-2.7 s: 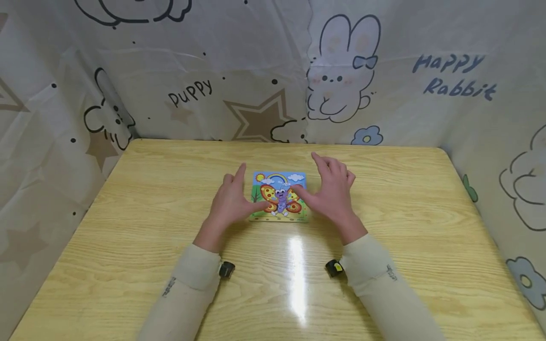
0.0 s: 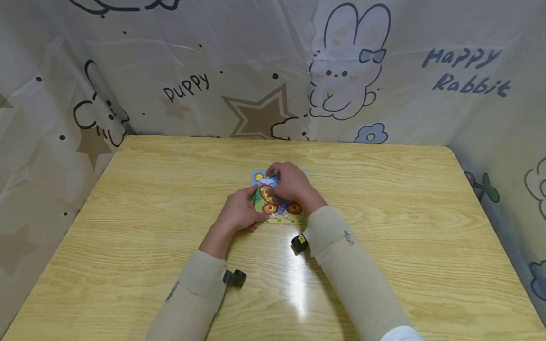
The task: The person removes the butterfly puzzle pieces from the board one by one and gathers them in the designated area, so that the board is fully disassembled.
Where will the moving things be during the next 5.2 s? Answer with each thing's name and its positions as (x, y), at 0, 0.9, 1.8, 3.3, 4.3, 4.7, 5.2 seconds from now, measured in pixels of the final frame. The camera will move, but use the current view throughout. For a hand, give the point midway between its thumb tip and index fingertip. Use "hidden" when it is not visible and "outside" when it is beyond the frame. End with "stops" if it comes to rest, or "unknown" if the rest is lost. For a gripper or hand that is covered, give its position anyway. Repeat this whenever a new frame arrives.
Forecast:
puzzle piece with yellow sun: (262, 180) (263, 180) (264, 179) (268, 181) (295, 179) (306, 179) (318, 178)
right hand: (266, 183) (266, 182) (267, 180) (273, 184) (297, 181) (309, 180) (321, 179)

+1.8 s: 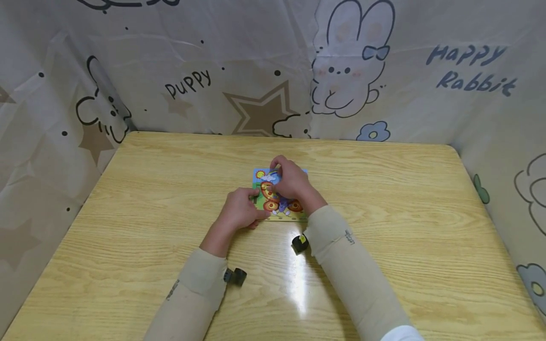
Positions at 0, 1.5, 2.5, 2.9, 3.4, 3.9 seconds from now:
puzzle piece with yellow sun: (265, 177) (270, 178) (297, 177) (308, 177) (320, 176) (324, 176)
right hand: (269, 178) (274, 182) (298, 179) (310, 178) (323, 177) (327, 177)

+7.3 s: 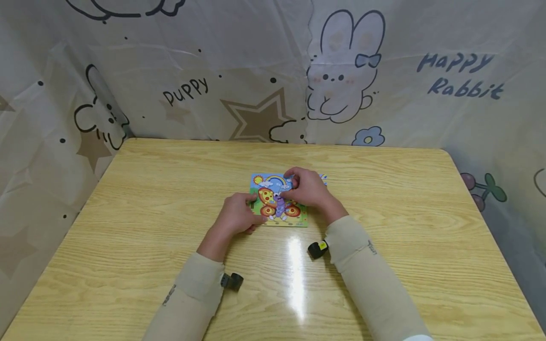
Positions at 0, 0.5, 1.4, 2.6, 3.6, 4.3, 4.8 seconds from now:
puzzle piece with rainbow: (276, 181) (276, 181) (279, 182) (280, 182) (292, 182) (314, 182) (327, 181)
right hand: (282, 186) (282, 185) (283, 184) (282, 185) (297, 184) (317, 184) (329, 184)

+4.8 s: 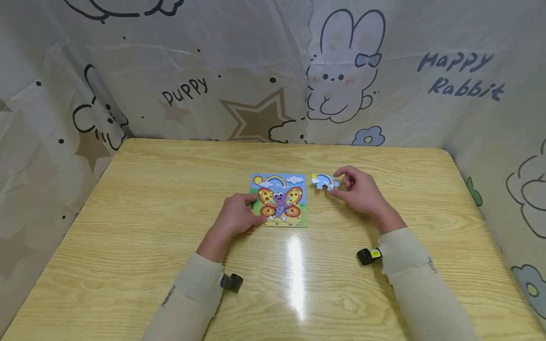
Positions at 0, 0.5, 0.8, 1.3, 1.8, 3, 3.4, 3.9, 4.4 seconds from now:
puzzle piece with rainbow: (327, 181) (339, 181) stops
right hand: (329, 184) (342, 182) (345, 182) (346, 182) (346, 182) (316, 184) (303, 185) (295, 187) (295, 187)

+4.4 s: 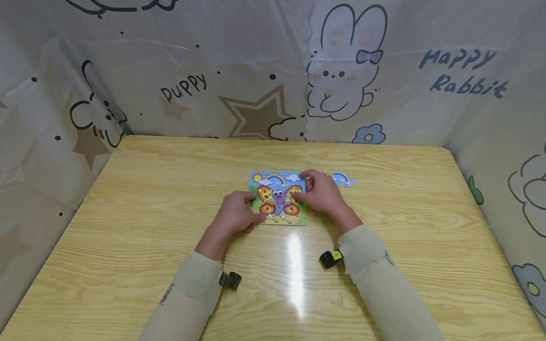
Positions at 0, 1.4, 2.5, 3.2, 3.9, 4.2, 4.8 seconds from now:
puzzle piece with white cloud: (294, 180) (295, 181) (298, 187) (320, 191) (344, 191) (352, 191) (365, 185)
right hand: (294, 186) (296, 186) (301, 190) (322, 193) (345, 193) (354, 191) (366, 186)

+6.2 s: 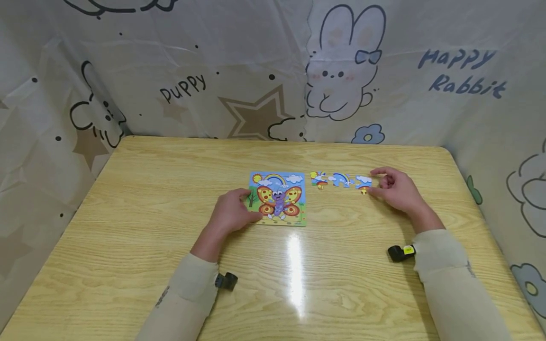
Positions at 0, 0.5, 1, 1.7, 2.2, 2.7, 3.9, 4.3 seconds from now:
right hand: (366, 181) (353, 178) (327, 181) (295, 185) (273, 191) (264, 197) stops

